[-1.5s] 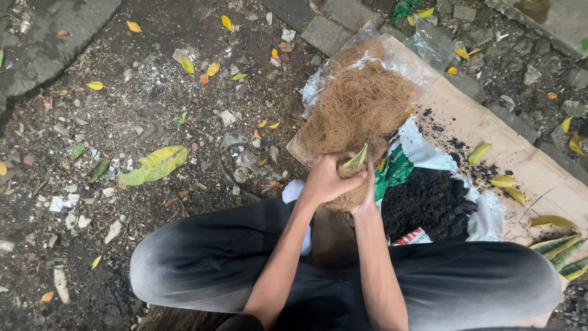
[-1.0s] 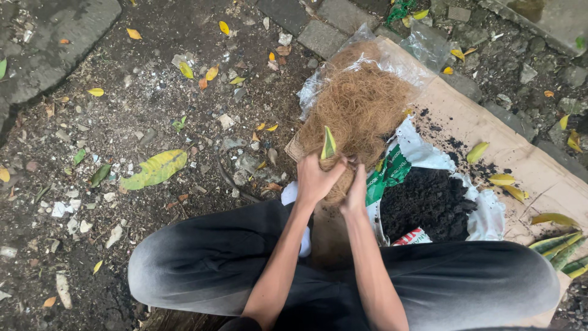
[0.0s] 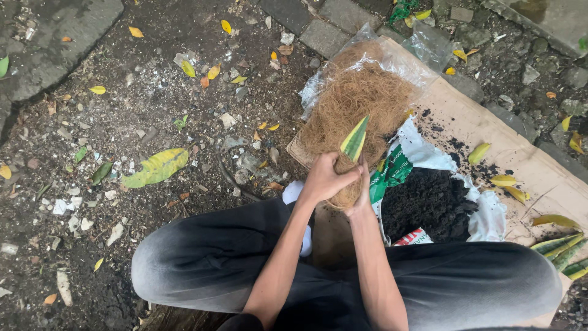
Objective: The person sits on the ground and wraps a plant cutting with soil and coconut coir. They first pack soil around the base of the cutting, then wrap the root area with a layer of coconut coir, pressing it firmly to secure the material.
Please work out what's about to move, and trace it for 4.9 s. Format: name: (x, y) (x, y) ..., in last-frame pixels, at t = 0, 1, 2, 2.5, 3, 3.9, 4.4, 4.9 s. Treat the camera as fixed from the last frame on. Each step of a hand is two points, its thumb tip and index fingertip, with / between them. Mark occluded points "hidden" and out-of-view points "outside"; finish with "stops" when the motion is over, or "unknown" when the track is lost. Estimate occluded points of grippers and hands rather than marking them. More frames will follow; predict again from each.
coir-wrapped snake plant cutting: (346, 178) (336, 168) (341, 172) (343, 176) (347, 173) (332, 167) (335, 170) (339, 173)
left hand: (357, 176)/(351, 167) (347, 156)/(340, 156) (349, 159)/(343, 153) (352, 167)/(350, 163) (359, 163)/(357, 155) (337, 151)/(332, 155) (340, 155)/(338, 152) (347, 158)/(343, 156)

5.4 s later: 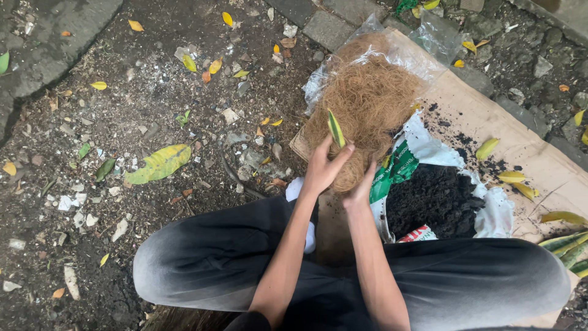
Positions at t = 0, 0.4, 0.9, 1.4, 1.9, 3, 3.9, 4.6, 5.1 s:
coir-wrapped snake plant cutting: (345, 165) (346, 166) (345, 173) (346, 170) (347, 167) (345, 169) (328, 164) (330, 163) (334, 159)
left hand: (354, 147)/(348, 134) (356, 153)/(351, 147) (357, 157)/(351, 150) (358, 157)/(354, 147) (357, 157)/(353, 150) (357, 159)/(353, 152) (323, 139)/(325, 141) (329, 143)/(323, 137) (341, 145)/(336, 133)
right hand: (374, 160)/(351, 145) (372, 160)/(348, 152) (367, 158)/(347, 150) (369, 152)/(350, 146) (370, 155)/(346, 152) (370, 153)/(345, 149) (352, 150)/(339, 145) (348, 149)/(338, 149) (351, 150)/(344, 143)

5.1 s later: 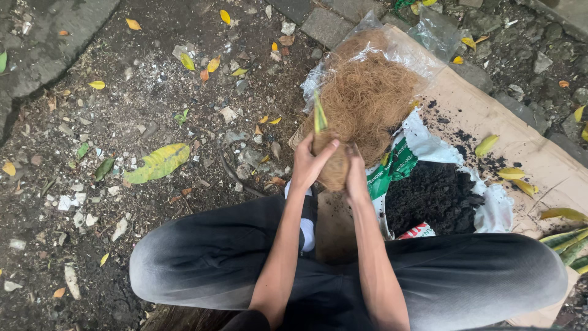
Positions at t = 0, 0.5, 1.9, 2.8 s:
coir-wrapped snake plant cutting: (331, 159) (343, 157) (352, 158) (345, 169)
left hand: (337, 145)/(333, 133) (358, 152)/(348, 140) (366, 151)/(357, 141) (358, 159)/(355, 152)
right hand: (348, 150)/(341, 143) (365, 149)/(341, 142) (380, 150)/(361, 138) (374, 154)/(349, 144)

